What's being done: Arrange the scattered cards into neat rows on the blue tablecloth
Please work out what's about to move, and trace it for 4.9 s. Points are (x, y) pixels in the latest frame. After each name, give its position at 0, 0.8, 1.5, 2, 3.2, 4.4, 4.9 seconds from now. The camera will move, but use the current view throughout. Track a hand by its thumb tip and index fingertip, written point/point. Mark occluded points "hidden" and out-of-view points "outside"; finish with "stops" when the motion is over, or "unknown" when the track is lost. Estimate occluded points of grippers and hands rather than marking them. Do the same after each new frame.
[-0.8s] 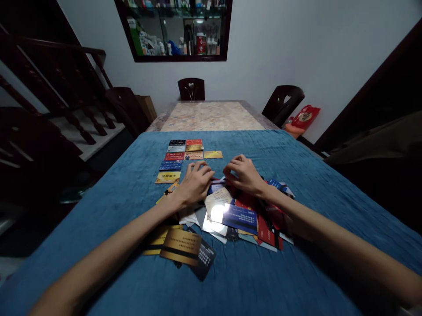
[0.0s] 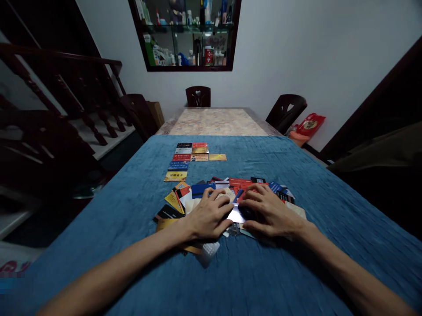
dark blue card with white text: (237, 211) (234, 201) (233, 197) (233, 195) (202, 176) (179, 167) (179, 167)
left hand: (232, 222)/(234, 210) (222, 201)/(230, 197) (218, 201)/(232, 189) (216, 200)/(230, 186) (190, 181)/(198, 166) (172, 170)/(177, 164) (171, 170)/(176, 163)
right hand: (243, 223)/(237, 209) (244, 203)/(235, 196) (244, 203)/(233, 189) (245, 202)/(237, 188) (211, 184)/(209, 168) (187, 170)/(186, 164) (187, 171)/(186, 166)

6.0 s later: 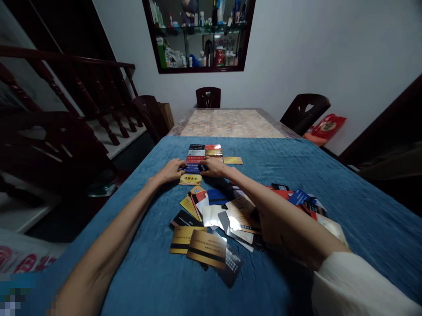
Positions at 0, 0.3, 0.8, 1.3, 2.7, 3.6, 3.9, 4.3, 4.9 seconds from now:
beige printed card: (239, 207) (239, 207) (239, 207) (239, 207) (239, 207) (275, 219) (272, 218) (274, 215) (268, 206)
left hand: (183, 171)/(187, 168) (182, 171)/(188, 167) (179, 171)/(187, 167) (187, 164)/(192, 161) (337, 265)/(335, 250) (263, 221)/(265, 216) (264, 222)/(259, 214) (268, 219)/(254, 220) (253, 203)/(254, 210)
right hand: (201, 173)/(198, 167) (201, 173)/(198, 168) (206, 169)/(201, 164) (223, 169)/(219, 172) (311, 197)/(302, 198) (283, 225)/(276, 214) (283, 238)/(275, 220) (287, 224)/(277, 221) (286, 207)/(274, 200)

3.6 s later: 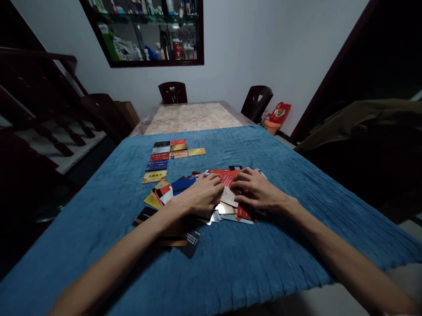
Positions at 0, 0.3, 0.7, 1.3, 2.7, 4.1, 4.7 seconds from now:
beige printed card: (229, 197) (227, 196) (226, 194) (223, 187) (224, 180) (182, 170) (180, 164)
left hand: (219, 200)/(221, 196) (220, 201)/(217, 195) (221, 198)/(212, 201) (209, 187)/(211, 193) (210, 184)/(215, 179) (173, 176)/(176, 167) (171, 169)/(173, 166)
right hand: (233, 199)/(229, 192) (233, 209)/(228, 197) (233, 197)/(227, 197) (234, 185)/(226, 181) (232, 185)/(225, 170) (191, 174)/(188, 164) (187, 169)/(185, 161)

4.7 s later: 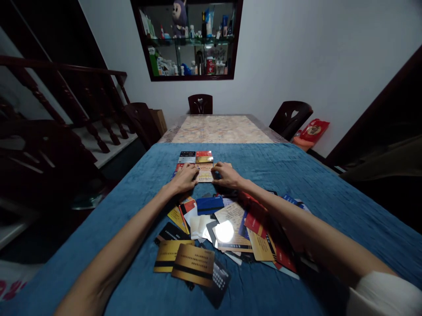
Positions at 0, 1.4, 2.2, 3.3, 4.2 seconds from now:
left hand: (196, 181)/(198, 177) (197, 179)/(200, 180) (198, 179)/(201, 179) (205, 213)/(208, 206) (203, 209)/(198, 211)
right hand: (212, 183)/(211, 174) (212, 180)/(211, 177) (214, 180)/(211, 176) (214, 205)/(213, 198) (212, 211)/(211, 204)

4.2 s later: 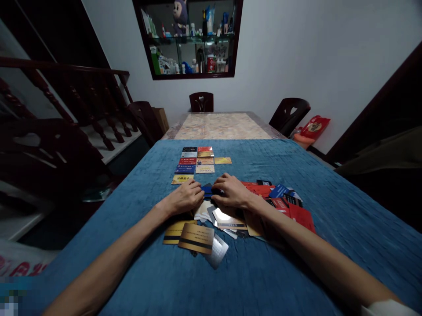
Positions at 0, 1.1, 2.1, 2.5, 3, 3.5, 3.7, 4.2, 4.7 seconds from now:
blue card with magnetic stripe: (207, 190) (210, 187) (209, 185) (209, 183) (205, 182) (191, 166) (187, 165) (185, 170) (184, 170)
left hand: (205, 196)/(200, 198) (197, 190)/(208, 181) (196, 189)/(206, 178) (199, 191)/(206, 175) (195, 189)/(201, 175) (181, 171)/(187, 160) (178, 172)/(184, 162) (176, 175)/(182, 167) (177, 175)/(183, 168)
right hand: (212, 198)/(212, 193) (219, 189)/(210, 179) (218, 191)/(212, 177) (218, 189)/(213, 175) (215, 189)/(213, 176) (200, 172)/(198, 161) (195, 173)/(195, 162) (192, 175)/(193, 167) (192, 175)/(193, 169)

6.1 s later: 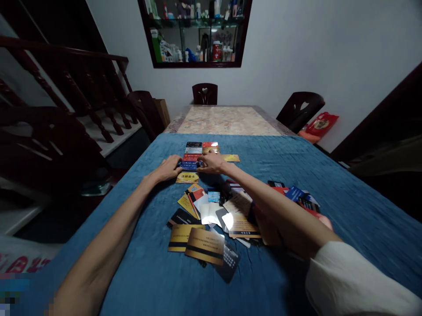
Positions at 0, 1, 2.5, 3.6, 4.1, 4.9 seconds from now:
red card: hidden (265, 207) (265, 207) (261, 209) (258, 208) (257, 199)
left hand: (182, 168)/(183, 164) (233, 197)/(240, 187) (275, 234)/(266, 217) (246, 213)/(260, 206) (244, 212)/(256, 205) (249, 203)/(252, 207)
right hand: (197, 171)/(199, 162) (258, 185)/(256, 186) (280, 202)/(268, 199) (268, 206)/(259, 201) (260, 226)/(257, 204) (268, 201)/(261, 201)

